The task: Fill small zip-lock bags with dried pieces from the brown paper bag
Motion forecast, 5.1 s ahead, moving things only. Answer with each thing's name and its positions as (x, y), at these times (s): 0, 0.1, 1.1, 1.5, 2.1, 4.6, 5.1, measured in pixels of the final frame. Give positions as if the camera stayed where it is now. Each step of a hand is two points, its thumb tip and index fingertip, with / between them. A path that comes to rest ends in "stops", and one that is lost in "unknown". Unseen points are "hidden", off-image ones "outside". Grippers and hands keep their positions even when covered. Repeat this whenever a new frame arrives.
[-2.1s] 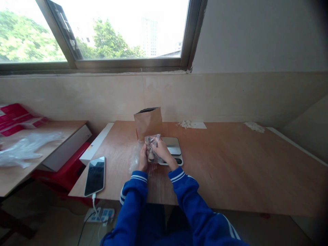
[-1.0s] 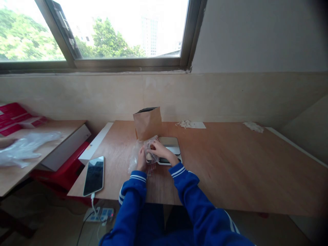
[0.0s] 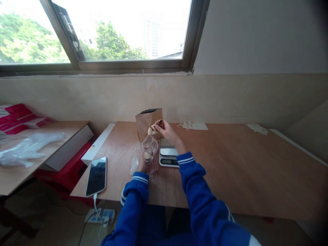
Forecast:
bunch of dried pieces: (153, 128) (155, 120) (145, 106) (146, 107) (146, 110) hidden hidden
right hand: (155, 125)/(156, 123) (156, 117)/(157, 116) (144, 108)/(145, 102) (142, 109)/(144, 105) (145, 113)/(144, 111) unknown

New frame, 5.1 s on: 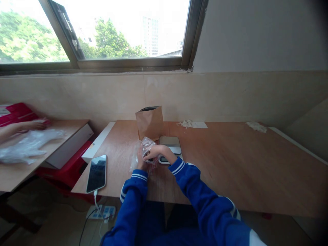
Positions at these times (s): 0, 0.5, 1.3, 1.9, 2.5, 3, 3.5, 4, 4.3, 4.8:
dried piece with pale stem: (148, 156) (150, 148) (143, 109) (146, 112) hidden hidden hidden hidden hidden hidden
right hand: (145, 161)/(147, 159) (149, 149)/(146, 149) (144, 109)/(139, 105) (141, 111)/(142, 110) (141, 111)/(145, 113) (145, 114)/(143, 115) (143, 116)/(145, 117) (146, 112)/(147, 112) (145, 115)/(145, 115) (138, 120)/(137, 120)

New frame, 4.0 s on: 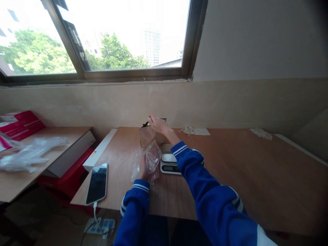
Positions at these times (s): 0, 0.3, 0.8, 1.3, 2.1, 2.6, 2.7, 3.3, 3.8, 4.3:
clear zip-lock bag: (152, 157) (152, 157) (153, 157) (153, 157) (152, 157) (163, 162) (165, 161) (143, 164) (144, 167) (144, 167)
left hand: (147, 152)/(150, 155) (147, 152)/(150, 155) (147, 152)/(150, 155) (147, 152)/(150, 155) (147, 152)/(150, 154) (157, 155)/(155, 153) (160, 156)/(158, 151) (138, 156)/(136, 155) (153, 165)/(153, 157) (153, 165)/(152, 157)
right hand: (148, 120)/(148, 120) (147, 123)/(147, 122) (140, 128)/(139, 128) (143, 127)/(141, 122) (152, 123)/(149, 119) (167, 146)/(165, 147) (170, 144)/(167, 145) (170, 167)/(166, 166) (183, 175)/(176, 168) (188, 170)/(179, 166)

